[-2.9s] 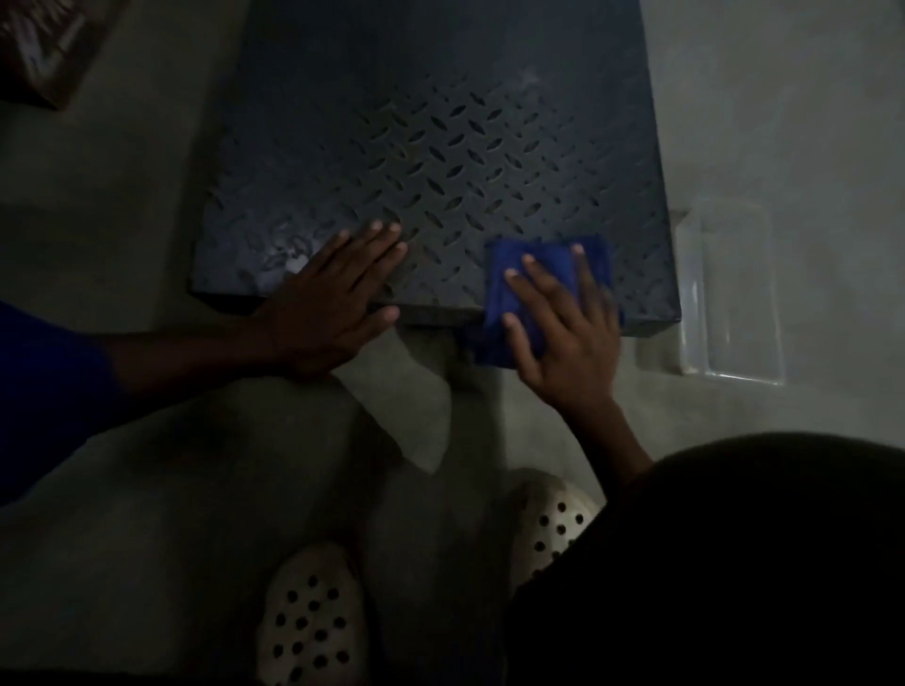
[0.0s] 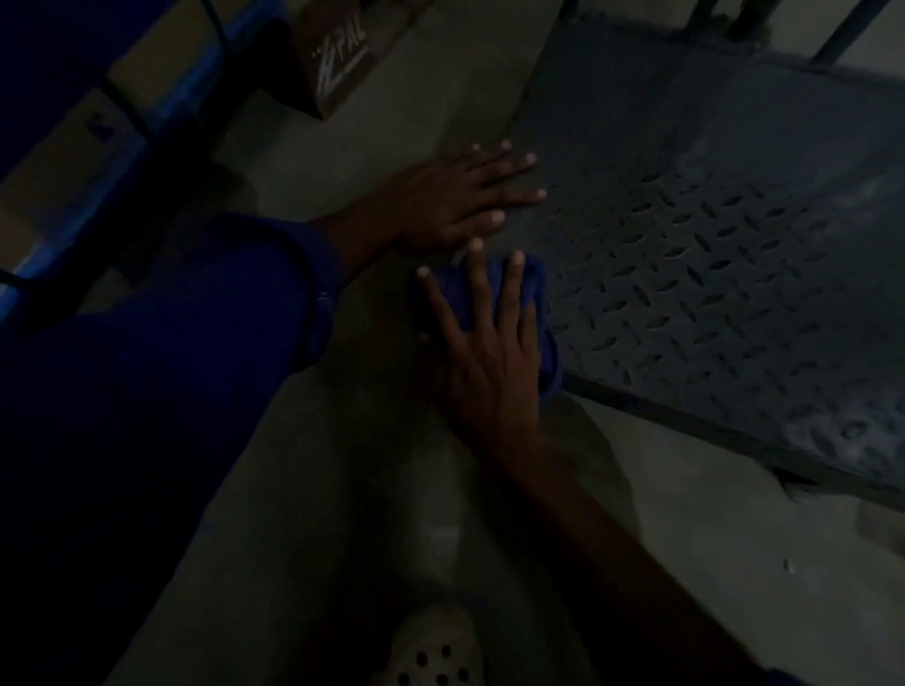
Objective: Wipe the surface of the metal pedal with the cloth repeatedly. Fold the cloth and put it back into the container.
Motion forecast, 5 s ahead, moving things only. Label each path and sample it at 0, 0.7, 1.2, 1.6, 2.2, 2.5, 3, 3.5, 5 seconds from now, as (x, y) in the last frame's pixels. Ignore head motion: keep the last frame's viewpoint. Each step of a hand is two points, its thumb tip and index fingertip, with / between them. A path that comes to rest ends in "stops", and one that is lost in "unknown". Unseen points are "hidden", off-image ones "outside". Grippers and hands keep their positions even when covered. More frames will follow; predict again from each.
blue cloth: (488, 318) (478, 308) (477, 319) (632, 368) (667, 350) (596, 322) (634, 308) (733, 337) (718, 304)
left hand: (505, 216)/(543, 182) (508, 209)/(544, 172) (503, 204)/(535, 168) (493, 233)/(502, 189) (520, 303)/(502, 252) (507, 310)/(489, 255) (545, 234)/(522, 177) (655, 266)/(619, 208) (652, 307)/(663, 269)
right hand: (414, 340)/(433, 264) (440, 275)/(488, 225) (424, 337)/(413, 292) (579, 355)/(615, 306) (651, 276)/(686, 250) (540, 278)/(552, 230) (593, 253)/(622, 205) (740, 251)/(794, 230) (789, 283)/(798, 303)

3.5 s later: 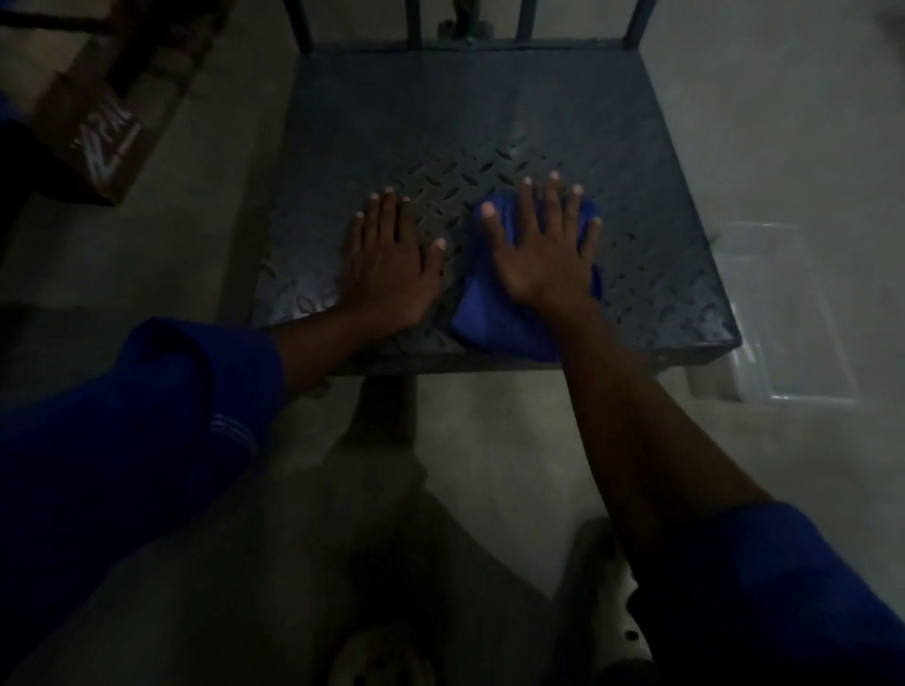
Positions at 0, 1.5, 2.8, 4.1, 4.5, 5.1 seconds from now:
blue cloth: (523, 276) (492, 253) (480, 250) (465, 250) (480, 236) (486, 247)
left hand: (435, 239)/(396, 201) (440, 274)/(443, 239) (400, 227)/(379, 194) (387, 226)/(361, 217) (465, 244)/(430, 196) (485, 267)/(453, 205)
right hand: (489, 205)/(532, 175) (532, 218)/(549, 231) (542, 270)/(531, 247) (503, 269)/(502, 246) (456, 296)/(479, 230) (528, 311)/(522, 244)

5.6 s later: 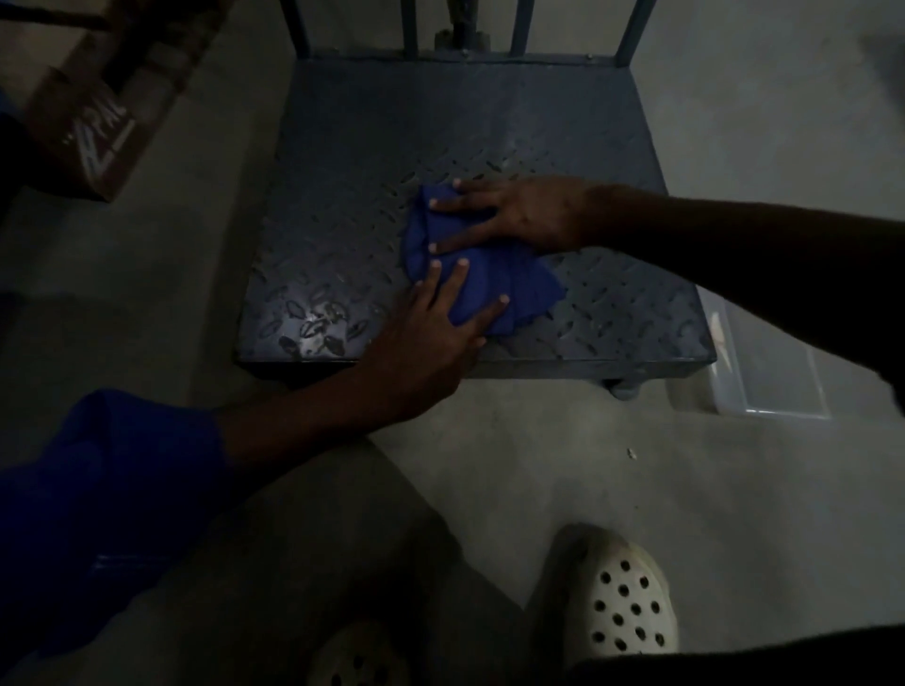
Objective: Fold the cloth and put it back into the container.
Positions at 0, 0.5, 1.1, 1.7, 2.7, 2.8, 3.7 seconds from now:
blue cloth: (478, 262) (484, 259) (510, 271) (526, 274) (717, 267) (755, 272) (748, 296)
left hand: (476, 336)/(488, 299) (473, 320)/(510, 281) (519, 324)/(514, 294) (518, 332)/(503, 305) (706, 319)/(722, 271) (746, 332)/(761, 283) (813, 392)/(753, 327)
right hand: (519, 236)/(431, 240) (509, 249)/(475, 234) (515, 277)/(506, 241) (544, 271)/(531, 240) (766, 244)/(727, 235) (788, 250)/(759, 234) (765, 305)/(744, 283)

